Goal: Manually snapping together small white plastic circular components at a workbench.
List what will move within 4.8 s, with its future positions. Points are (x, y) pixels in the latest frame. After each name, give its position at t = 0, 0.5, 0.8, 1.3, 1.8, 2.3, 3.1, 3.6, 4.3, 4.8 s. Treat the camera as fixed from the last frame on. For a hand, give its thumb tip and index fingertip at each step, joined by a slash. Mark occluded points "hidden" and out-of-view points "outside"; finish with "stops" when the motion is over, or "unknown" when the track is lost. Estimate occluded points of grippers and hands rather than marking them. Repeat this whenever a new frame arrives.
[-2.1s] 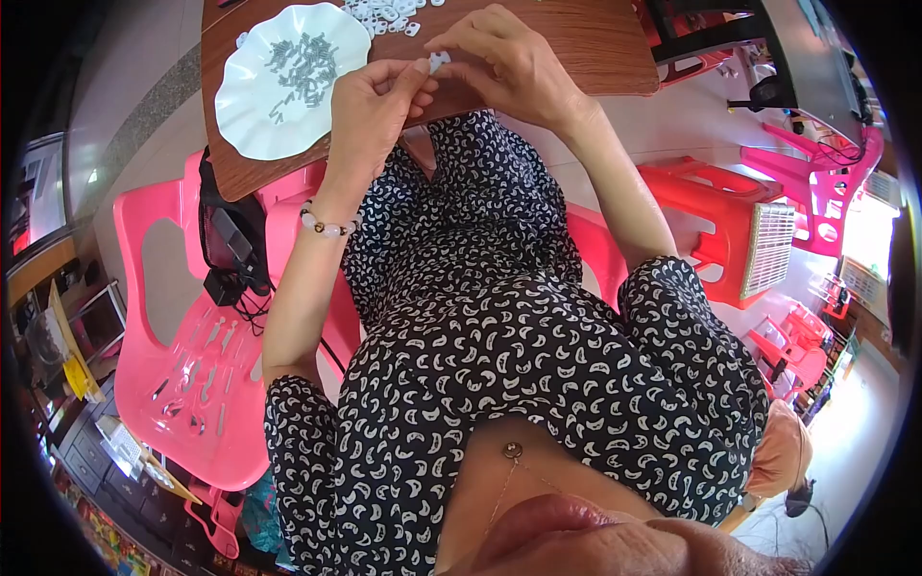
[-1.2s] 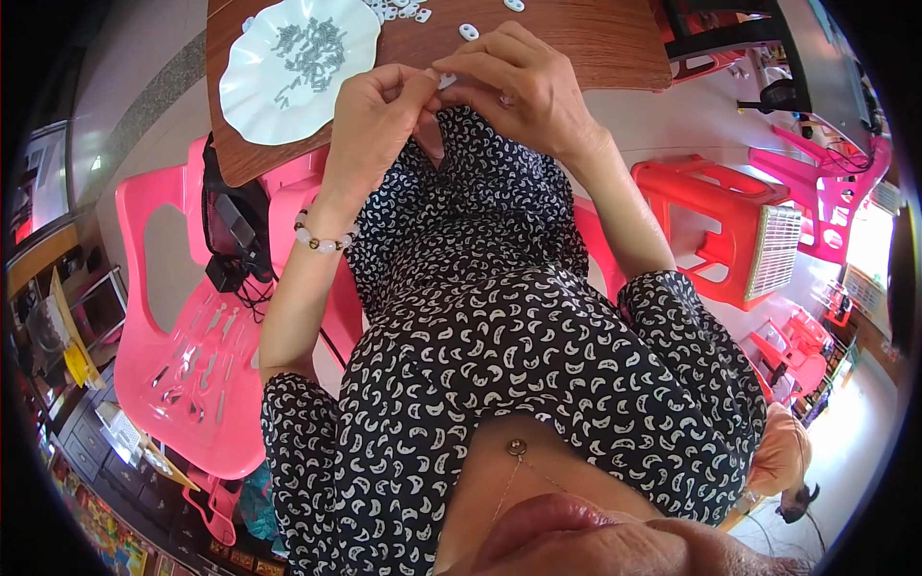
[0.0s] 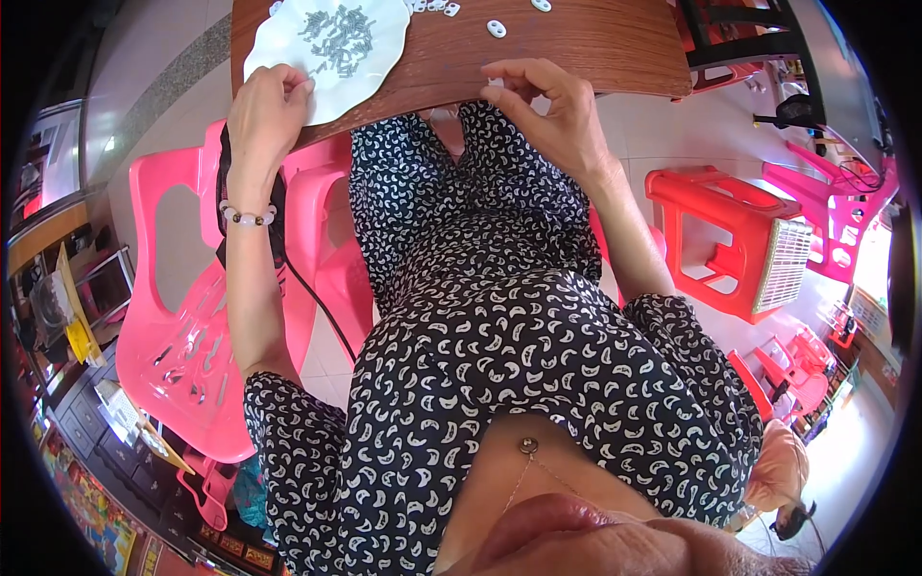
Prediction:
white oval plastic piece: (453, 64) (415, 63) (393, 63) hidden hidden hidden (412, 65) (436, 80) (441, 87) (443, 90)
tiny metal spring: hidden hidden hidden hidden hidden hidden (401, 62) (424, 76) (431, 83) (436, 85)
left hand: (309, 83)/(299, 86) (310, 63)/(308, 66) (360, 60)/(359, 70) (350, 53)/(357, 71) (338, 44)/(344, 52) (327, 50)/(337, 63) (392, 60)/(402, 65) (414, 73)/(423, 80) (426, 78)/(431, 90) (431, 80)/(437, 88)
right hand: (494, 94)/(493, 72) (445, 81)/(446, 69) (401, 72)/(399, 56) (373, 54)/(378, 55) (354, 42)/(358, 40) (350, 48)/(355, 42) (422, 55)/(419, 57) (449, 72)/(444, 80) (450, 79)/(455, 90) (451, 82)/(455, 89)

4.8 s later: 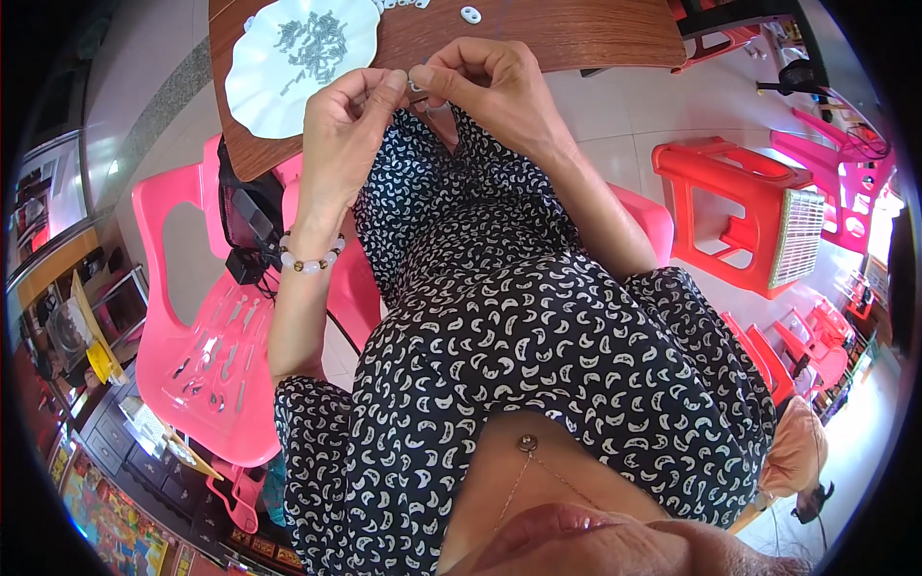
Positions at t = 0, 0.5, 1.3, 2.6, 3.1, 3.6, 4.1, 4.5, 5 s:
white oval plastic piece: (416, 85) (421, 90) (429, 81) (524, 54) (509, 53) (482, 65) (448, 66) (437, 62) (441, 71)
white oval plastic piece: (470, 14) (470, 14) (470, 14) (455, 15) (442, 22) (440, 41) (444, 49) (423, 39) (435, 67)
tiny metal spring: (409, 81) (415, 86) (415, 78) (514, 48) (499, 47) (472, 59) hidden hidden hidden
left hand: (402, 76)/(411, 83) (409, 80)/(415, 88) (395, 74)/(413, 87) (454, 29)/(455, 4) (436, 15)/(452, 21) (432, 41)/(445, 40) (434, 48)/(445, 42) (413, 41)/(421, 39) (430, 73)/(439, 71)
right hand: (423, 76)/(430, 82) (424, 82)/(429, 90) (435, 75)/(442, 83) (532, 48)/(529, 61) (520, 46)/(515, 64) (493, 55)/(485, 72) (462, 55)/(454, 67) (450, 52)/(444, 67) (450, 60)/(447, 75)

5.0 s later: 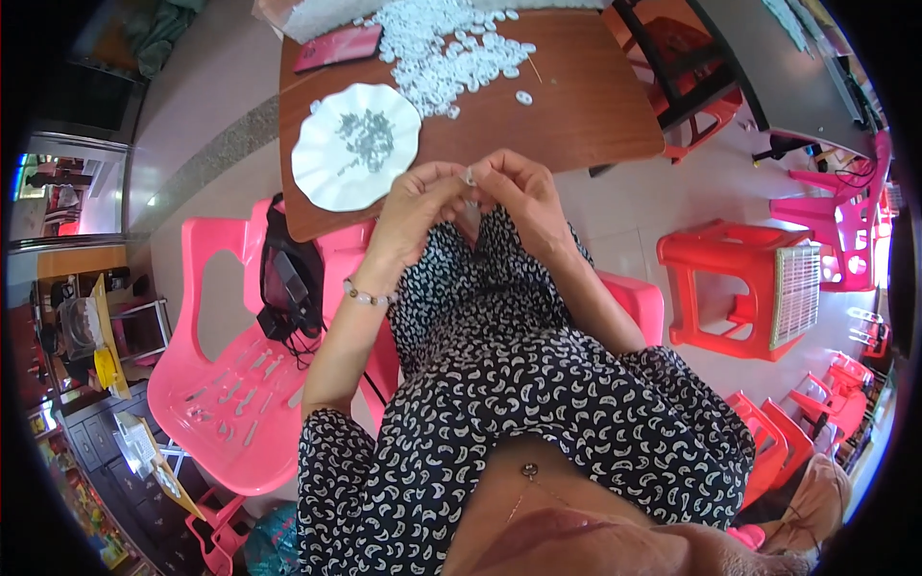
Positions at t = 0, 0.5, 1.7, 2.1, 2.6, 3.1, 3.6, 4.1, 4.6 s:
white oval plastic piece: (471, 179) (475, 180) (478, 188) (476, 189) (487, 195) stops
white oval plastic piece: (467, 174) (461, 173) (467, 180) (469, 184) (480, 191) (481, 195) stops
left hand: (462, 179)/(469, 178) (447, 170)/(457, 175) (452, 177)/(461, 180) (458, 182)/(465, 184) (462, 188)/(473, 189) (466, 194)/(476, 201) (468, 194)/(484, 204) (469, 191)/(486, 197) (467, 197)/(482, 195)
right hand: (478, 170)/(475, 181) (481, 174)/(484, 186) (483, 180)/(490, 189) (481, 184)/(488, 193) (492, 190)/(468, 168) (497, 195)/(460, 182) (503, 197)/(465, 189) (497, 196)/(465, 184) (490, 200)/(456, 187)

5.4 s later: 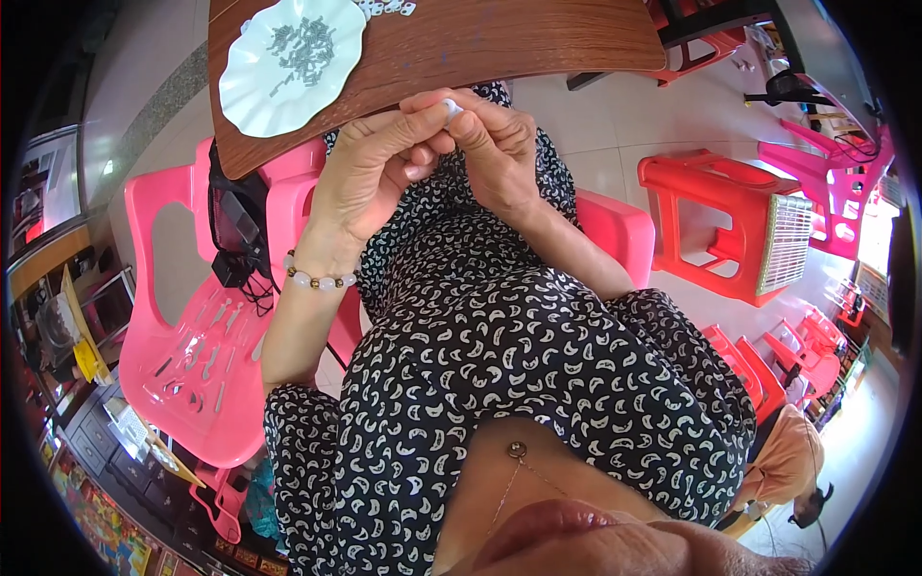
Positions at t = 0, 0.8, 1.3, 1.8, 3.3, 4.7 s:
white oval plastic piece: (454, 109) (450, 111) (455, 109) (444, 108) (427, 112) hidden
white oval plastic piece: (451, 108) (446, 110) (454, 108) (444, 108) (427, 112) hidden
left hand: (426, 111)/(447, 109) (422, 111)/(441, 110) (427, 115)/(446, 110) (421, 111)/(442, 116) (409, 107)/(426, 121) (356, 116)/(376, 119)
right hand: (455, 113)/(419, 102) (459, 112)/(410, 97) (456, 116)/(419, 104) (473, 101)/(410, 93) (452, 107)/(400, 94) unknown

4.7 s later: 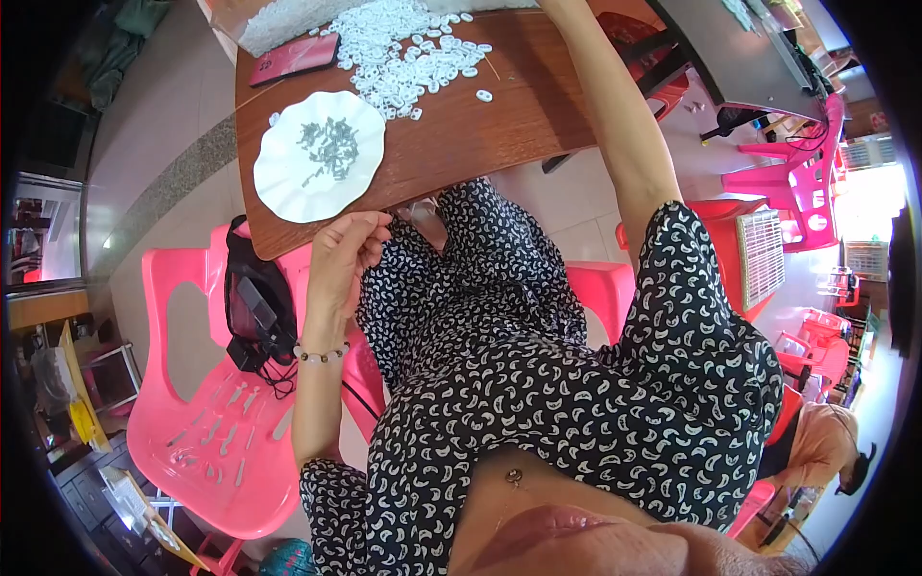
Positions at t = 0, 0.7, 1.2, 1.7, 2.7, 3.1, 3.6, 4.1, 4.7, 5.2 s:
white oval plastic piece: hidden hidden hidden (420, 174) (406, 206) (416, 204) (426, 209) (423, 215) (417, 223) (416, 220)
left hand: (369, 217)/(385, 219) (383, 217)/(398, 223) (386, 212)/(402, 218) (407, 207)/(421, 209) (404, 206)/(409, 219) (402, 208)/(404, 222) (306, 173)/(296, 161) (314, 170)/(305, 170) (339, 141)/(326, 133) (282, 183)/(273, 175)
right hand: outside (418, 114)/(422, 105) (422, 114)/(430, 104) (422, 169)/(414, 160) (410, 210)/(405, 193) (418, 211)/(424, 207) (429, 216)/(433, 211) (425, 220)/(433, 215) (421, 230)/(428, 225) (418, 227)/(423, 221)

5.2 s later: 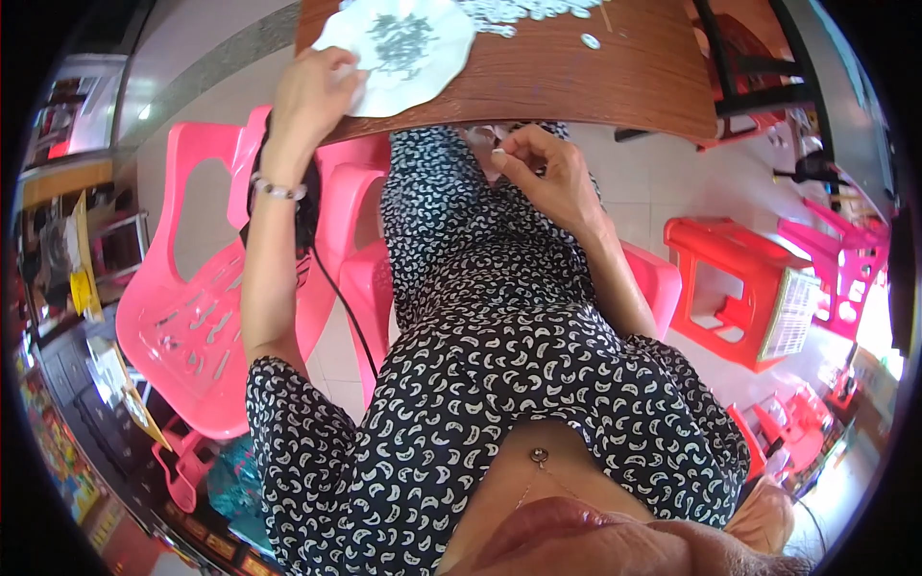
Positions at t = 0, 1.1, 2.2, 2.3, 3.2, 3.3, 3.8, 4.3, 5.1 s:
left hand: (357, 73)/(349, 62) (405, 29)/(402, 25) (427, 19)/(428, 26) (429, 18)/(429, 24) (421, 29)/(420, 43) (421, 28)/(422, 44) (385, 28)/(399, 50) (447, 96)/(452, 126) (479, 111)/(486, 119)
right hand: (499, 159)/(505, 154) (463, 27)/(455, 23) (436, 22)/(438, 22) (440, 22)/(442, 22) (438, 30)/(443, 31) (436, 31)/(442, 32) (434, 37)/(437, 30) (463, 110)/(465, 99) (501, 121)/(499, 110)

